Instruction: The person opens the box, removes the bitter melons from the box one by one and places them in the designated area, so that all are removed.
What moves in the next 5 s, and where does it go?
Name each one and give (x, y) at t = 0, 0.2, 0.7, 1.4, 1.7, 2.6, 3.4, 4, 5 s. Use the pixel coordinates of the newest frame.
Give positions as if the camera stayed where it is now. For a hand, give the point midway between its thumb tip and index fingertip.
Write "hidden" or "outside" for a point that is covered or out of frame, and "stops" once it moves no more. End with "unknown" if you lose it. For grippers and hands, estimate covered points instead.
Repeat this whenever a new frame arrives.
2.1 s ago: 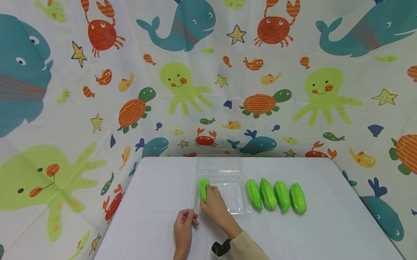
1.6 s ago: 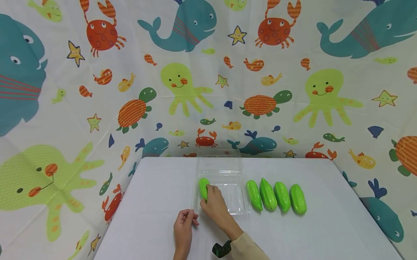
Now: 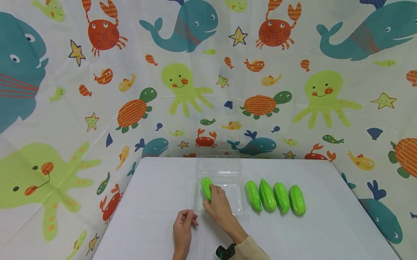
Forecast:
green bitter melon: (207, 189) (208, 190) (212, 189) (218, 185) (220, 184) (232, 179) (244, 179) (251, 180) (258, 181)
right hand: (206, 194) (207, 194) (210, 194) (216, 189) (218, 188) (230, 183) (242, 183) (248, 184) (256, 185)

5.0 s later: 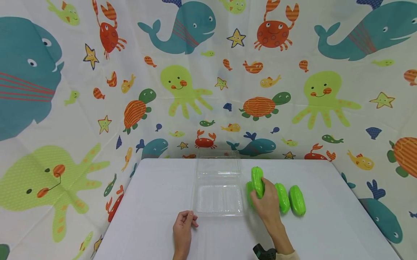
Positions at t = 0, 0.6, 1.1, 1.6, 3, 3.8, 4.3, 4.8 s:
green bitter melon: (258, 182) (258, 184) (258, 185) (259, 186) (283, 182) (295, 185) (304, 187) (311, 191)
right hand: (256, 185) (256, 187) (257, 188) (257, 189) (281, 186) (295, 189) (304, 192) (311, 197)

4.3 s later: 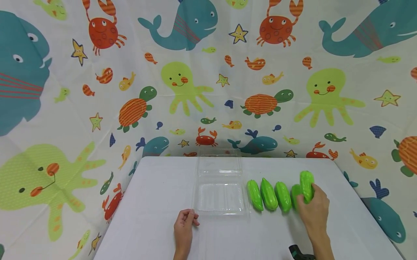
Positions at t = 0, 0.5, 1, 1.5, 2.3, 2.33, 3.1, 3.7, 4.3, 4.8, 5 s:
green bitter melon: (307, 186) (314, 191) (316, 194) (315, 197) (315, 200) stops
right hand: (306, 192) (314, 196) (316, 200) (315, 203) (315, 206) (315, 205) (318, 205) (318, 205) (316, 206) (318, 204) (318, 202)

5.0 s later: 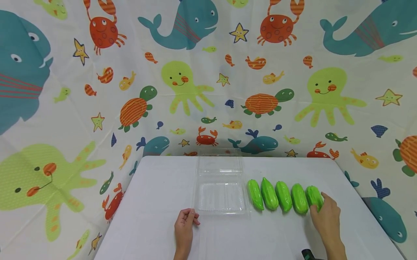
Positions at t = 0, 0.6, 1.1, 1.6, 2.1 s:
left hand: (189, 211) (189, 211) (188, 211) (186, 211) (179, 210)
right hand: (319, 202) (316, 197) (309, 194) (301, 191) (294, 189)

